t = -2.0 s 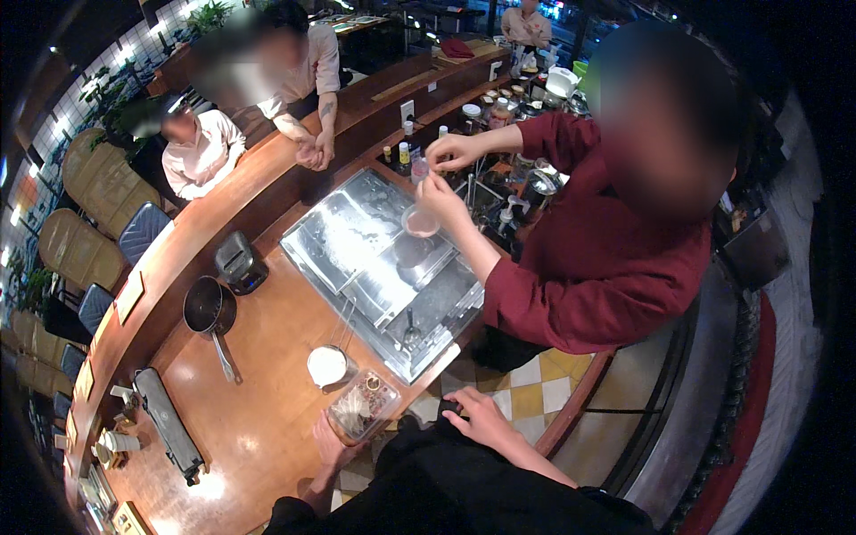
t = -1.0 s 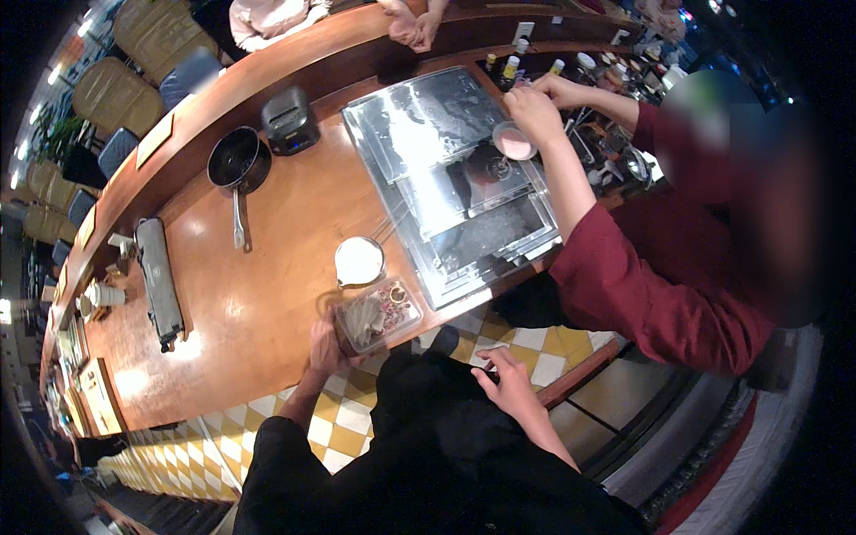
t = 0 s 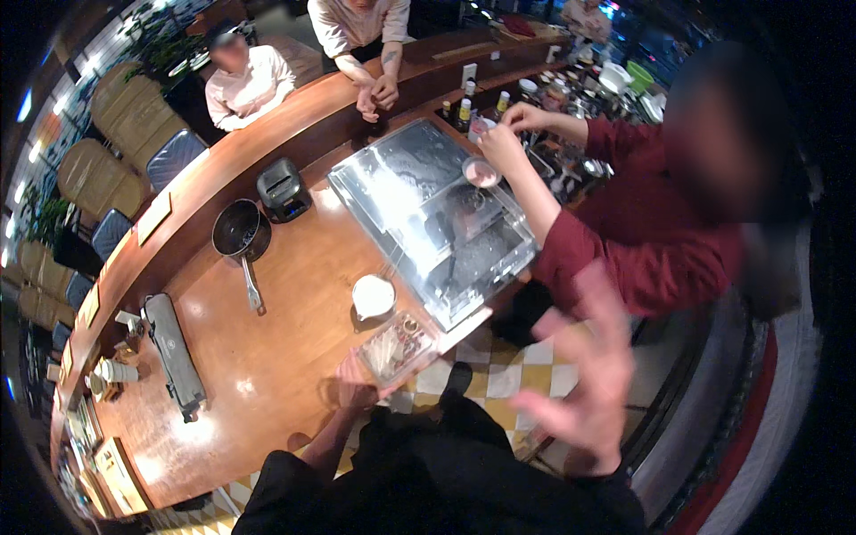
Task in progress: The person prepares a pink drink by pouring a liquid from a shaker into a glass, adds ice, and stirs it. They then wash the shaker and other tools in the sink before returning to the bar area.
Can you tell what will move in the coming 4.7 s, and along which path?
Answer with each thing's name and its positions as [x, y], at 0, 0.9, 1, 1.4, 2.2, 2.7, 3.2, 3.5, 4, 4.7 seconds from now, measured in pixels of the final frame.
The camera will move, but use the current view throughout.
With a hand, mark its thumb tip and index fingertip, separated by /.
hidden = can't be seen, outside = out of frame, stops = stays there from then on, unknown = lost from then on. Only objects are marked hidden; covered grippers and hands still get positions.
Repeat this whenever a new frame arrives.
metal cocktail shaker tin: [374, 302] [386, 288] [387, 289] [378, 293] [464, 452] outside outside outside outside outside
small fine-mesh strainer: [373, 293] [388, 280] [389, 283] [382, 284] [473, 493] outside outside outside outside hidden
left hand: [399, 387]/[356, 347] [403, 312]/[366, 263] [404, 310]/[374, 266] [396, 308]/[377, 273] [434, 471]/[483, 441] outside outside outside outside outside
right hand: [515, 399]/[552, 326] [403, 488]/[417, 490] [413, 470]/[426, 470] [423, 271]/[429, 263] [520, 518]/[515, 510] outside outside unknown

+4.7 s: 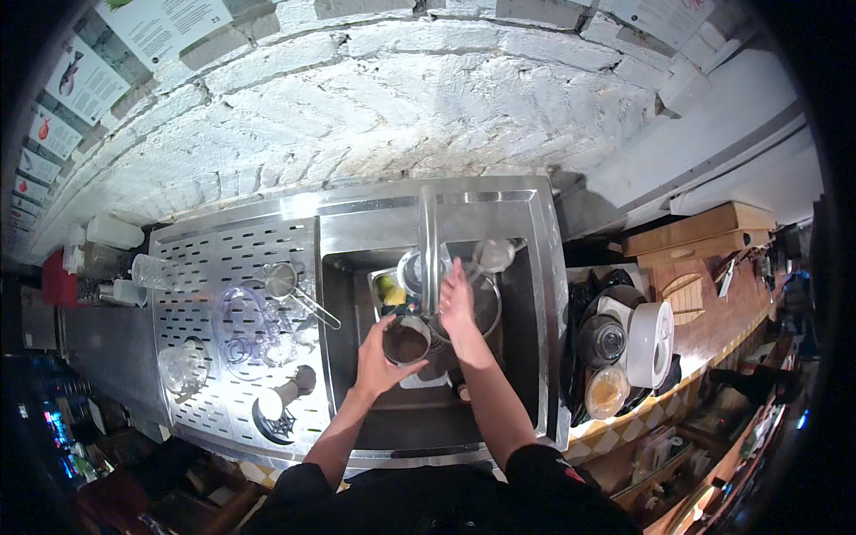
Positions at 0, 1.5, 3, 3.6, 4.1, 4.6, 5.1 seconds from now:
metal cocktail shaker tin: [407, 341] [444, 290] [422, 292] [432, 327] [384, 366] [396, 370] [395, 379]
small fine-mesh strainer: [492, 255] [486, 296] [494, 351] [491, 359] [410, 299] [428, 289] [431, 292]
left hand: [425, 362]/[393, 318] [448, 320]/[442, 265] [434, 321]/[435, 288] [425, 302]/[448, 316] [375, 359]/[403, 357] [381, 361]/[411, 361] [381, 367]/[409, 368]
right hand: [458, 261]/[452, 284] [482, 320]/[474, 332] [496, 380]/[489, 390] [497, 383]/[486, 400] [430, 326]/[429, 335] [439, 323]/[439, 334] [436, 329]/[437, 345]

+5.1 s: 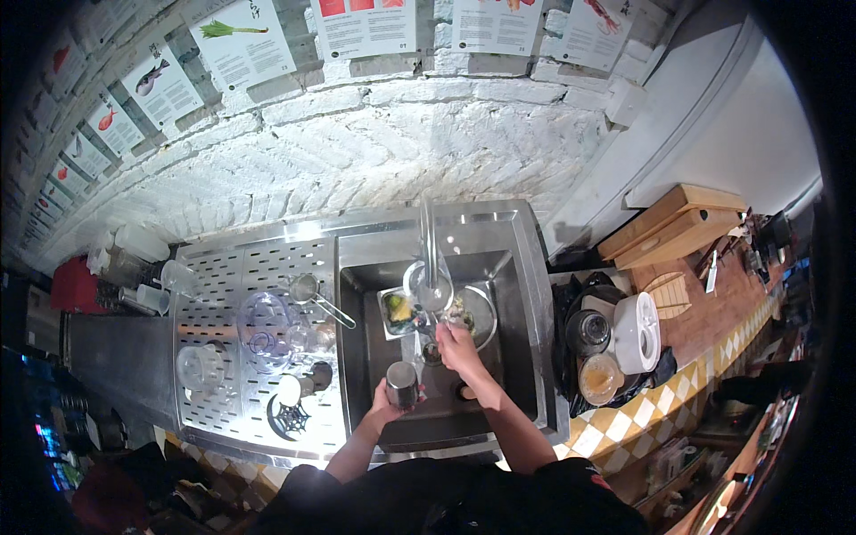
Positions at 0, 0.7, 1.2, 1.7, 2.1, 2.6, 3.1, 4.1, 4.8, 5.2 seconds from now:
metal cocktail shaker tin: [403, 385] [406, 389] [402, 389] [407, 391] [405, 395] [404, 397] [405, 397] [410, 383] [415, 377] [425, 355]
small fine-mesh strainer: [432, 293] [426, 288] [427, 300] [430, 283] [430, 315] [435, 309] [427, 314] [435, 328] [434, 315] [429, 285]
left hand: [389, 374]/[415, 375] [392, 375]/[419, 378] [388, 373]/[415, 377] [391, 373]/[415, 379] [386, 376]/[410, 380] [387, 376]/[413, 380] [386, 377]/[410, 381] [390, 368]/[409, 373] [394, 359]/[405, 363] [412, 330]/[412, 327]
right hand: [438, 325]/[439, 339] [434, 324]/[434, 338] [454, 328]/[464, 320] [440, 317]/[451, 312] [449, 339]/[458, 331] [456, 335]/[463, 326] [443, 319]/[447, 326] [431, 317]/[427, 304] [421, 305]/[428, 287] [416, 282]/[432, 273]

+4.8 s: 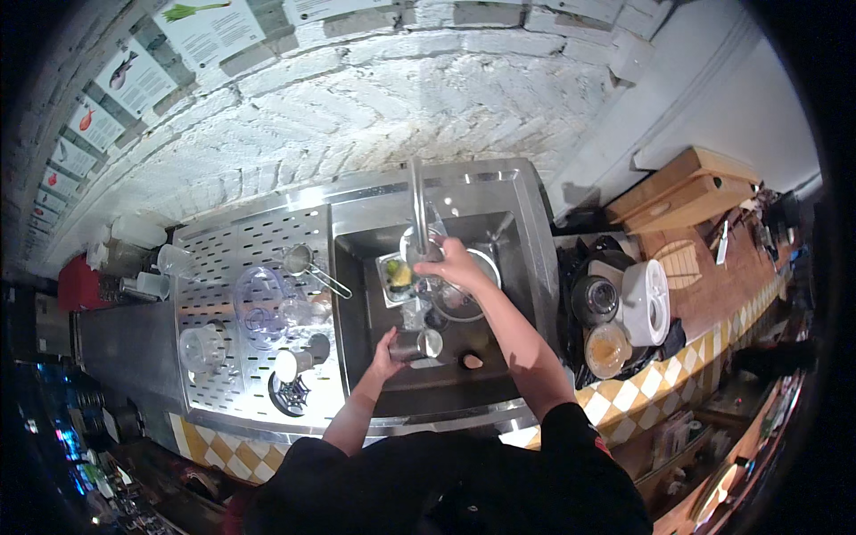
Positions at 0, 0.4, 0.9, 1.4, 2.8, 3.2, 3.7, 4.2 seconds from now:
metal cocktail shaker tin: [416, 345] [425, 322] [436, 254] [436, 251] [448, 293] [430, 271] [438, 260] [436, 274]
small fine-mesh strainer: [431, 281] [425, 250] [509, 295] [500, 315] [304, 230] [318, 228] [318, 228] [295, 226]
left hand: [393, 326]/[406, 330] [411, 296]/[411, 292] [452, 272]/[447, 245] [456, 267]/[449, 239] [456, 288]/[444, 264] [441, 293]/[425, 240] [363, 253]/[367, 236] [337, 235]/[338, 222]
right hand: [416, 271]/[424, 251] [410, 246]/[429, 236] [519, 283]/[513, 283] [490, 326]/[508, 300] [318, 246]/[322, 224] [447, 303]/[451, 255] [425, 278]/[447, 242] [428, 290]/[445, 248]

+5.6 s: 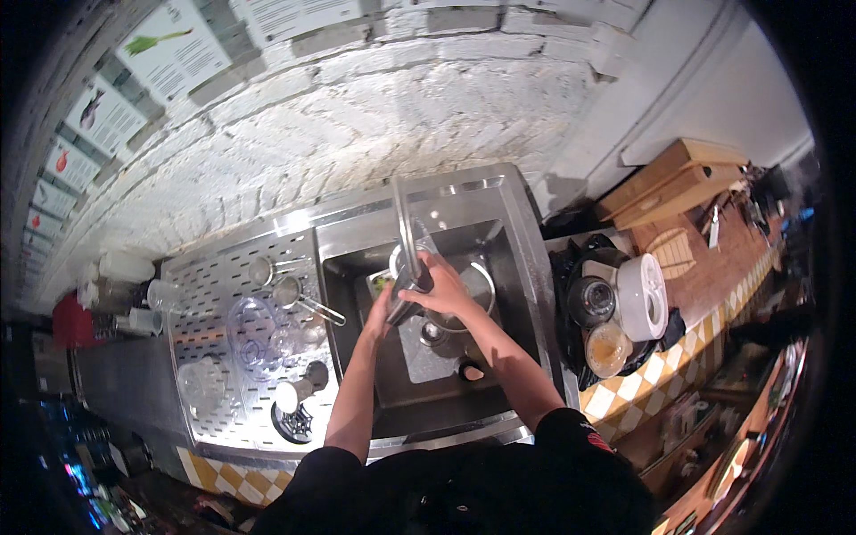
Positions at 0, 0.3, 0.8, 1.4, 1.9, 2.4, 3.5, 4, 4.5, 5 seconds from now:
metal cocktail shaker tin: [409, 288] [431, 291] [427, 291] [415, 277] [413, 284] [425, 287] [418, 271] [406, 278] [414, 285] [410, 293]
left hand: [387, 281]/[405, 288] [430, 289]/[411, 276] [406, 291]/[401, 286] [409, 331]/[415, 331] [403, 337]/[411, 336] [405, 333]/[413, 331] [394, 349]/[402, 350] [390, 348]/[399, 350] [389, 340]/[400, 342] [389, 336]/[403, 340]
right hand: [408, 295]/[418, 260] [449, 271]/[435, 273] [444, 268]/[438, 265] [407, 293]/[411, 269] [404, 296]/[409, 271] [417, 293]/[420, 264] [404, 289]/[411, 268] [395, 285]/[402, 268] [402, 297]/[403, 275] [405, 300]/[403, 281]

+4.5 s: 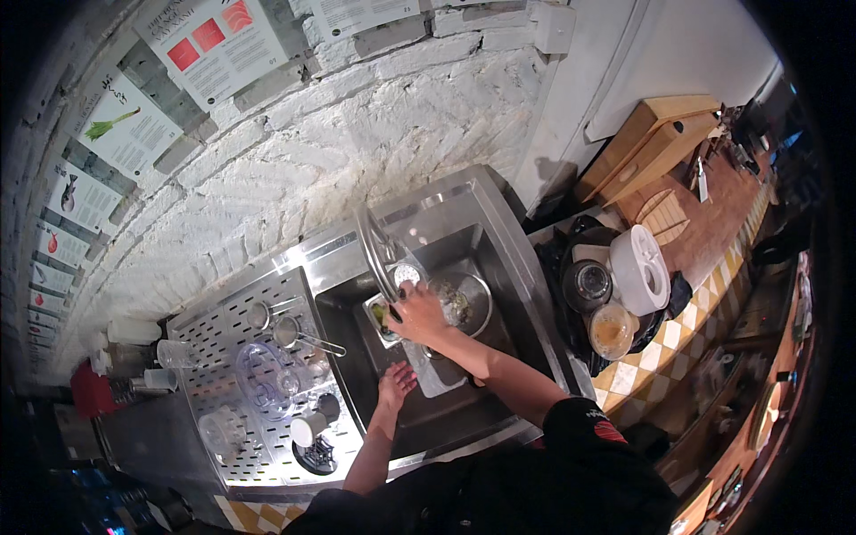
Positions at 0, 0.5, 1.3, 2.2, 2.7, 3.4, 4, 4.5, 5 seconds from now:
metal cocktail shaker tin: [400, 308] [399, 316] [426, 302] [411, 385] [421, 407] [424, 402] hidden hidden hidden
left hand: [393, 364]/[405, 363] [392, 360]/[407, 360] [411, 296]/[398, 290] [430, 393]/[404, 370] [430, 414]/[403, 395] [454, 398]/[440, 384] [452, 492]/[456, 474] [399, 471]/[407, 459] [412, 480]/[419, 458]
right hand: [390, 321]/[388, 300] [395, 324]/[390, 306] [449, 278]/[438, 275] [382, 251]/[383, 248] [405, 245]/[399, 241] [423, 344]/[433, 337] [341, 474]/[348, 462] [328, 488]/[332, 474] [337, 482]/[339, 469]

